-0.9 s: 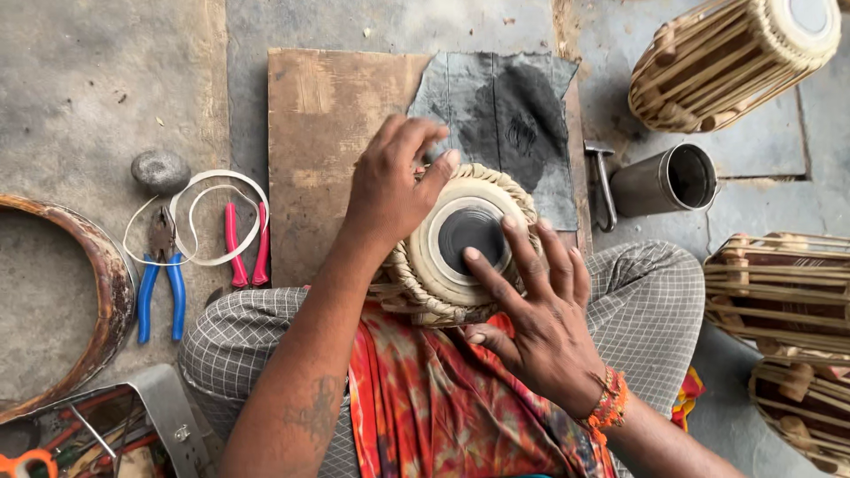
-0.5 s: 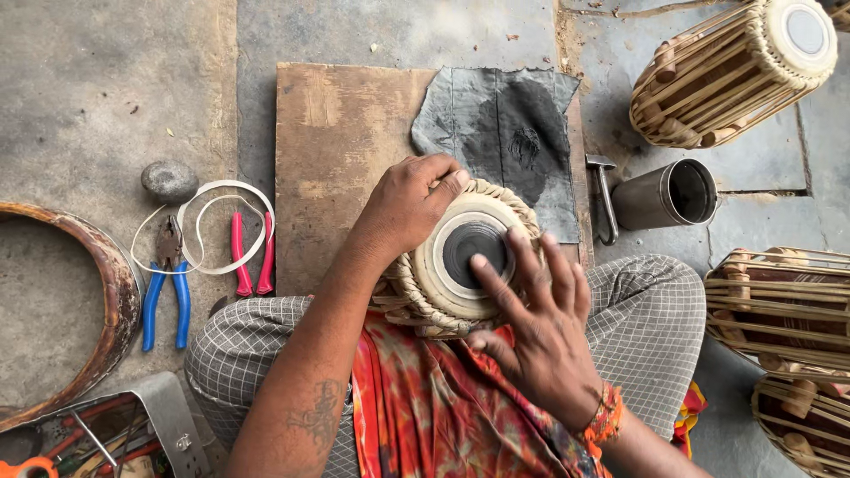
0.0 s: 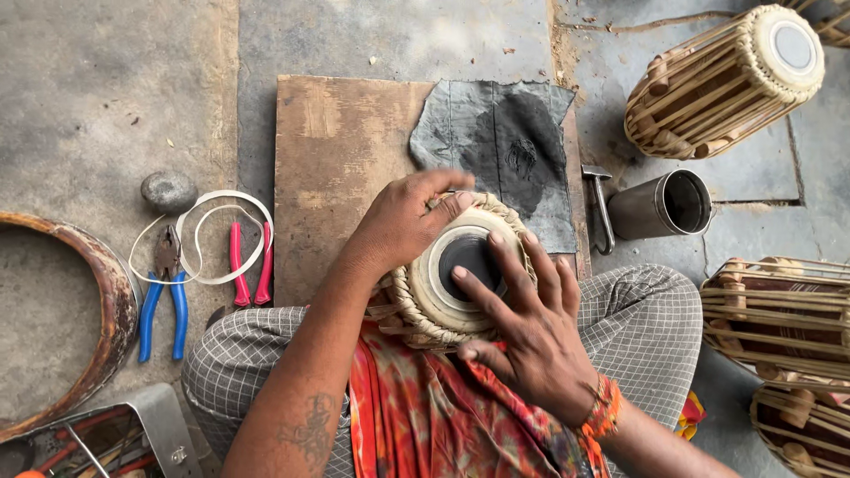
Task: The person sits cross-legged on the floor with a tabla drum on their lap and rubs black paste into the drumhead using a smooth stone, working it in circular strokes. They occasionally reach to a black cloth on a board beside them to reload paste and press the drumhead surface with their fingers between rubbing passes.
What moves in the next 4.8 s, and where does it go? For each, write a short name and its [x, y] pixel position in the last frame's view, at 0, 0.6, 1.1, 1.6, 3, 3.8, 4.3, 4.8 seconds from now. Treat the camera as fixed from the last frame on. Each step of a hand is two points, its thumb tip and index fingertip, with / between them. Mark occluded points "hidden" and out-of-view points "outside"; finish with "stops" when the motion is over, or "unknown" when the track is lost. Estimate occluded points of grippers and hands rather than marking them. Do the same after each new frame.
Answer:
left hand: [464, 193]/[461, 178] [460, 191]/[462, 188] [447, 185]/[434, 180] [462, 191]/[458, 188] [463, 191]/[464, 179] [433, 186]/[423, 194] [456, 195]/[463, 185] [459, 194]/[457, 174]
right hand: [465, 348]/[467, 273] [463, 329]/[469, 260] [469, 338]/[476, 265] [457, 340]/[467, 264] [464, 338]/[463, 268] [457, 334]/[465, 263] [448, 333]/[473, 252] [431, 355]/[454, 262]

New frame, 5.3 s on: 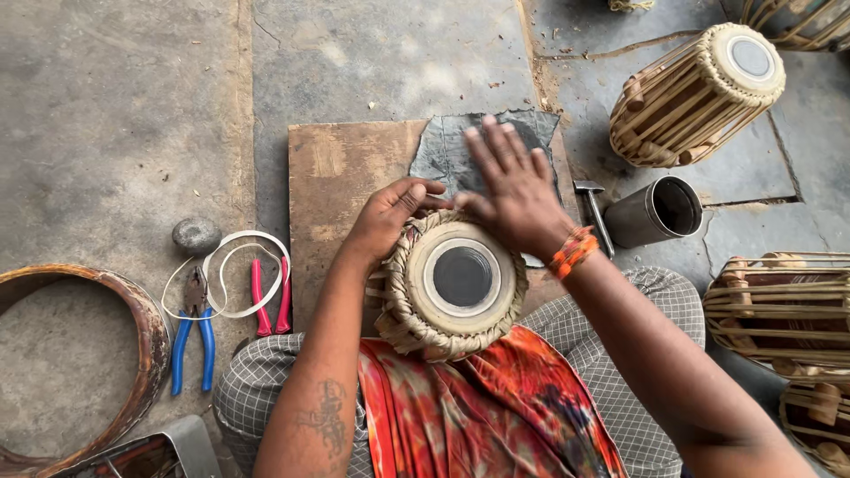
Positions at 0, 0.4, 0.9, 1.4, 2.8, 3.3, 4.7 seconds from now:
small tabla drum with braided rim and black centre: [454, 283] [452, 287] [445, 295] [439, 295] [453, 289] [446, 289] [443, 282]
left hand: [426, 190]/[442, 192] [429, 198]/[444, 199] [427, 207]/[438, 207] [421, 210]/[432, 209] [526, 282]/[501, 202] [513, 291]/[480, 217] [484, 245]/[451, 179]
right hand: [427, 239]/[431, 160] [499, 165]/[515, 121] [645, 203]/[647, 198] [646, 210]/[655, 206] [636, 204]/[639, 195] [639, 201]/[654, 194] [644, 339]/[643, 329]

